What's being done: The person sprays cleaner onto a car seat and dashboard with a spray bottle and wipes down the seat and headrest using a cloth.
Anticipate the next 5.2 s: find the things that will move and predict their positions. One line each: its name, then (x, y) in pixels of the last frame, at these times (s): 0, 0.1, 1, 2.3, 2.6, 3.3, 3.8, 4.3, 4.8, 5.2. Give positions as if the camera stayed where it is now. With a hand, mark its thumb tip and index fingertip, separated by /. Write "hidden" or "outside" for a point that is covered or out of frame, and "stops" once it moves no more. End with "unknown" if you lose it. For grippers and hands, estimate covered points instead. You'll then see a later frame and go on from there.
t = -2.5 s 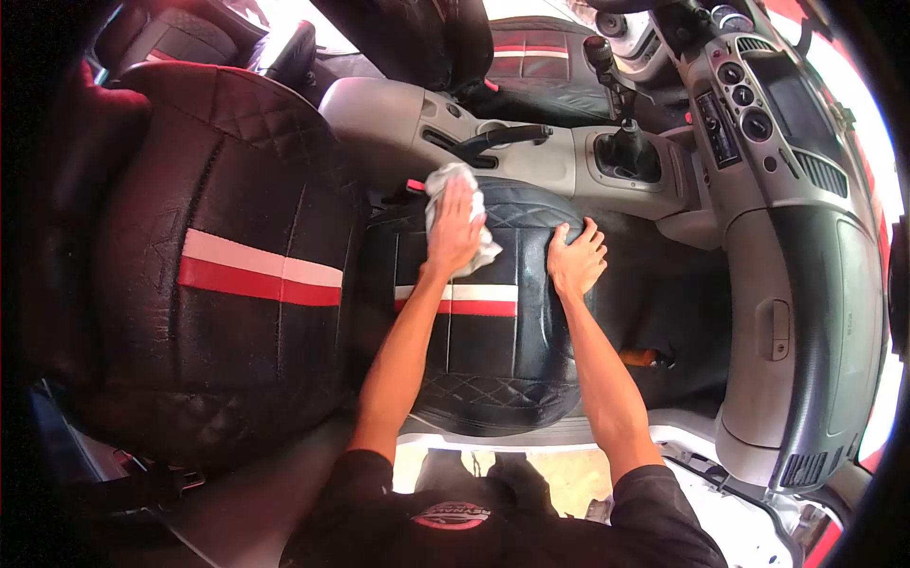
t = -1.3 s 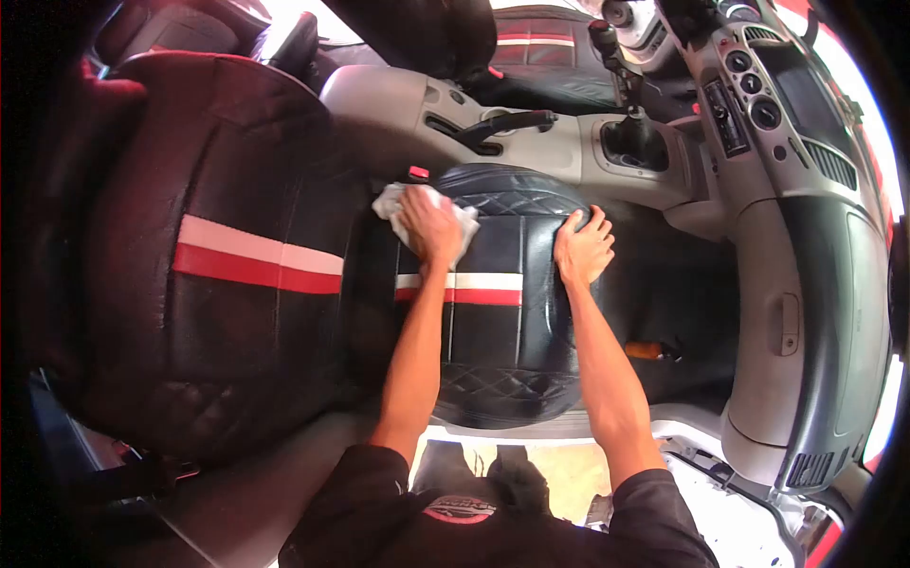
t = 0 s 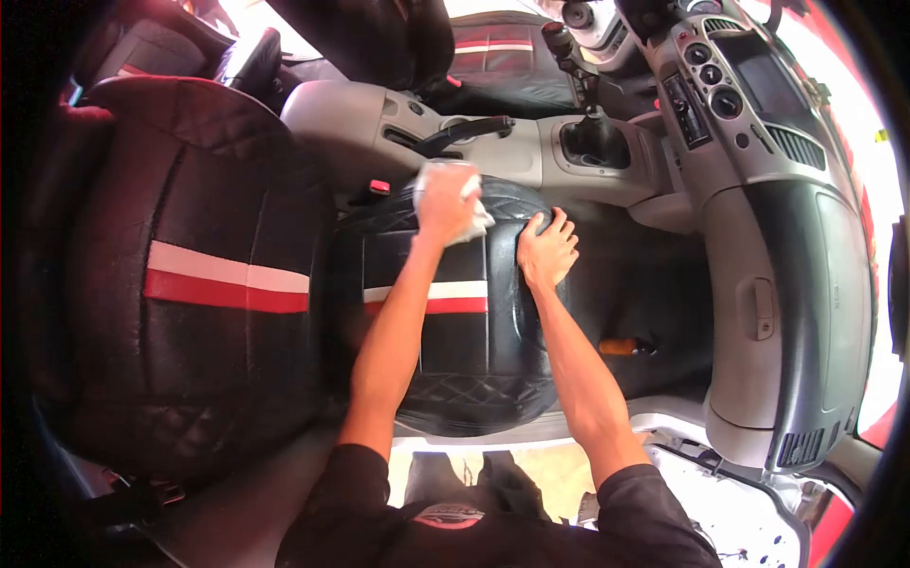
white cloth: (451, 203) (488, 210) (348, 290) (394, 418) (381, 415) (470, 324) (495, 348) (492, 210) (546, 328) (538, 243)
left hand: (476, 192)/(474, 171) (510, 229)/(516, 203) (357, 276)/(333, 258) (399, 404)/(366, 409) (377, 399)/(348, 405) (515, 327)/(481, 292) (363, 343)/(364, 337) (370, 329)/(364, 334) stops
right hand: (539, 216)/(559, 212) (540, 216)/(560, 213) (541, 217)/(561, 213) (537, 212)/(559, 207) (538, 213)/(560, 208) (537, 217)/(560, 206) (480, 350)/(488, 311) (489, 187)/(512, 173) (546, 316)/(571, 312) (533, 219)/(566, 205)

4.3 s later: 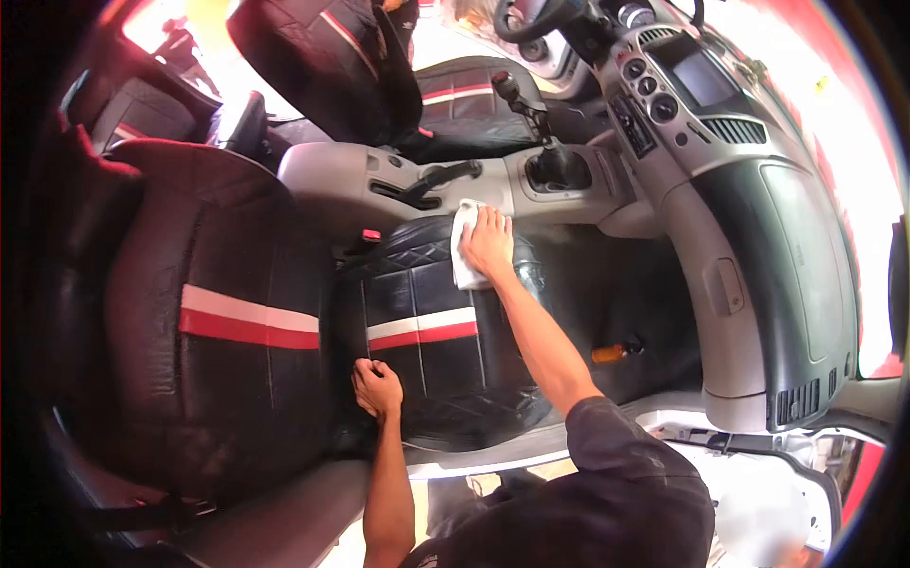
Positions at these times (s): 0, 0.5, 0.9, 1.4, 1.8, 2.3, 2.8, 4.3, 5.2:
white cloth: (472, 244) (533, 342) (515, 268) (510, 353) (481, 342) (468, 241) (527, 316) (529, 400) (455, 292)
right hand: (467, 224)/(485, 209) (531, 330)/(554, 324) (508, 247)/(536, 230) (484, 350)/(509, 309) (454, 346)/(479, 304) (455, 220)/(480, 213) (532, 294)/(551, 298) (530, 384)/(565, 376) (437, 307)/(441, 269)

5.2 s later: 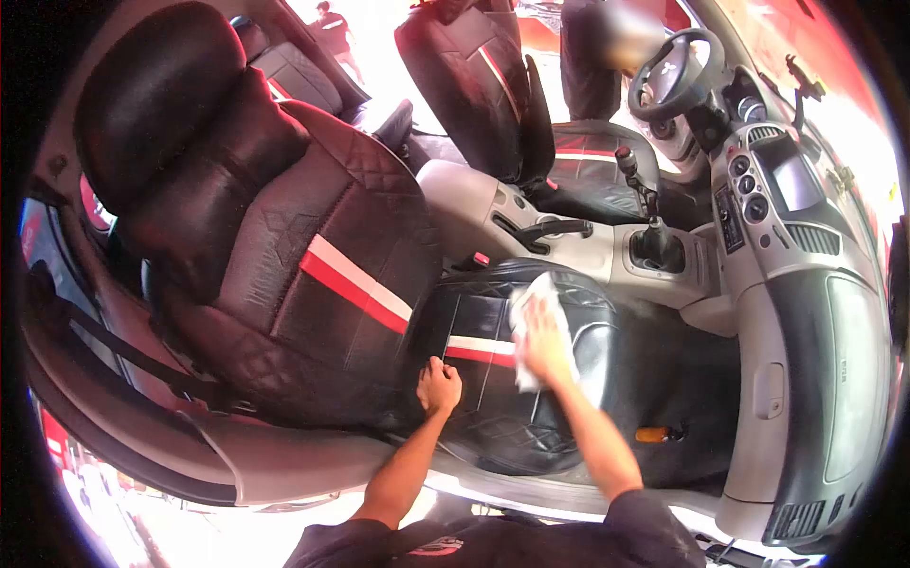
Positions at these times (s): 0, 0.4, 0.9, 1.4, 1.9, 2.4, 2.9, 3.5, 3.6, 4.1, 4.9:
white cloth: (537, 329) (545, 317) (557, 326) (539, 348) (488, 407) (456, 362) (446, 354) (502, 302) (522, 303) (557, 302) (483, 303)
left hand: (446, 367)/(439, 367) (446, 366)/(440, 368) (446, 367)/(439, 367) (447, 365)/(440, 365) (519, 397)/(488, 373) (485, 347)/(455, 327) (467, 341)/(447, 317) (527, 295)/(509, 267) (549, 307)/(537, 275) (583, 310)/(582, 280) (500, 307)/(492, 277)
right hand: (517, 337)/(532, 306) (525, 315)/(548, 289) (538, 321)/(565, 295) (517, 347)/(540, 320) (550, 357)/(553, 347) (598, 329)/(623, 332) stops

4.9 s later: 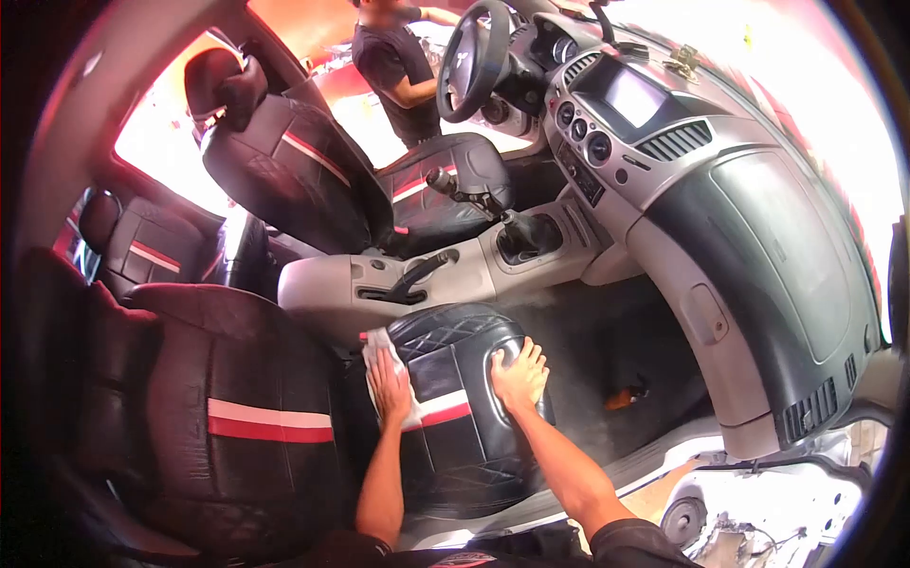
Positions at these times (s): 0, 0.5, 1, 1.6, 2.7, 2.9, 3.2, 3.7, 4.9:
white cloth: (388, 376) (459, 430) (449, 427) stops
orange spray bottle with black nozzle: (624, 396) (624, 396) (624, 396) (573, 318) (635, 354) (692, 420) (720, 487) (771, 349) (796, 431)
left hand: (405, 372)/(383, 349) (472, 425)/(456, 404) (458, 417)/(445, 395) stops
right hand: (501, 351)/(532, 339) (515, 377)/(532, 351) (629, 392)/(658, 381) (572, 271)/(573, 265) (666, 283)/(664, 284) (747, 372)/(742, 358) (790, 450)/(782, 447) (846, 253)/(812, 264) (882, 372)/(854, 375)

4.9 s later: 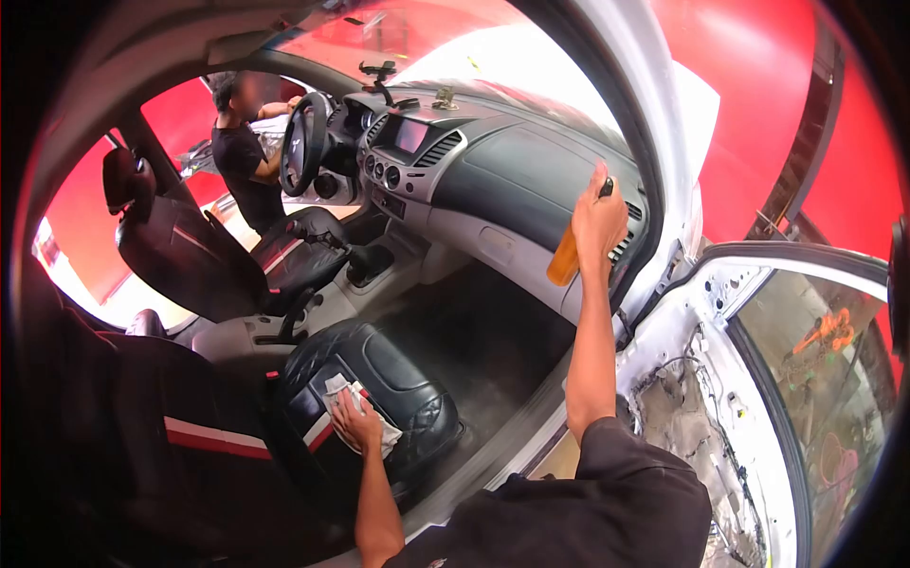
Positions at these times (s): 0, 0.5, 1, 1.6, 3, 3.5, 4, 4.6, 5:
white cloth: (358, 415) (358, 415) (360, 416) (358, 415) (352, 414) (354, 417) (357, 420) (370, 458) (328, 438)
orange spray bottle with black nozzle: (573, 246) (549, 290) (539, 316) (518, 345) (477, 333) hidden hidden (501, 350) (501, 350)
right hand: (599, 166)/(593, 191) (571, 213)/(558, 240) (560, 254)/(547, 284) (531, 295)/(520, 313) (466, 299)/(469, 301) unknown

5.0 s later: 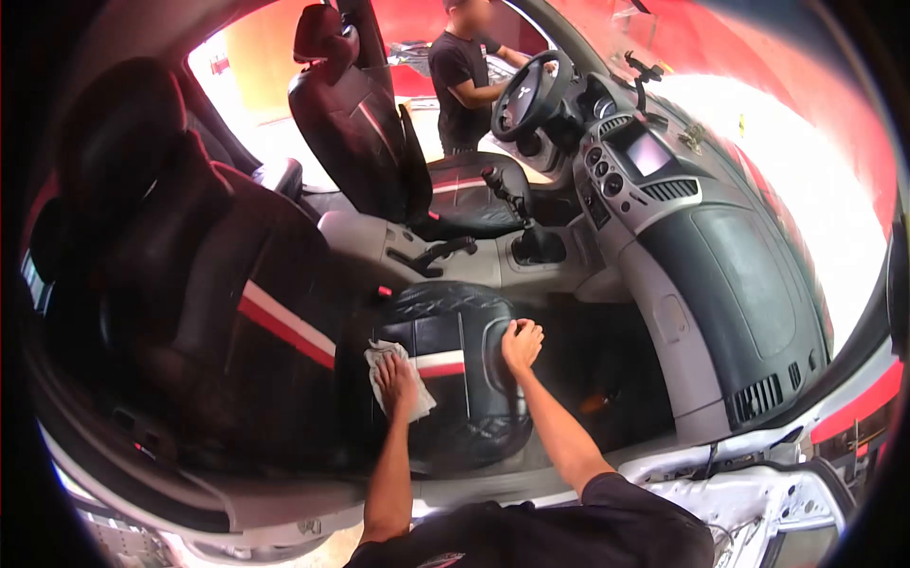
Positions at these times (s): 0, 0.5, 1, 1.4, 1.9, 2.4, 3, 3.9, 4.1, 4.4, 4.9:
white cloth: (398, 379) (386, 329) (448, 315) (457, 318) (480, 309) (401, 330) (373, 356) (444, 383) (373, 395) (422, 351) (368, 351)
left hand: (409, 367)/(395, 355) (401, 318)/(385, 303) (462, 311)/(458, 294) (467, 312)/(468, 298) (494, 307)/(495, 293) (402, 318)/(391, 304) (383, 345)/(366, 331) (463, 386)/(451, 357) (394, 388)/(374, 369) (440, 355)/(428, 330) (379, 348)/(372, 332)

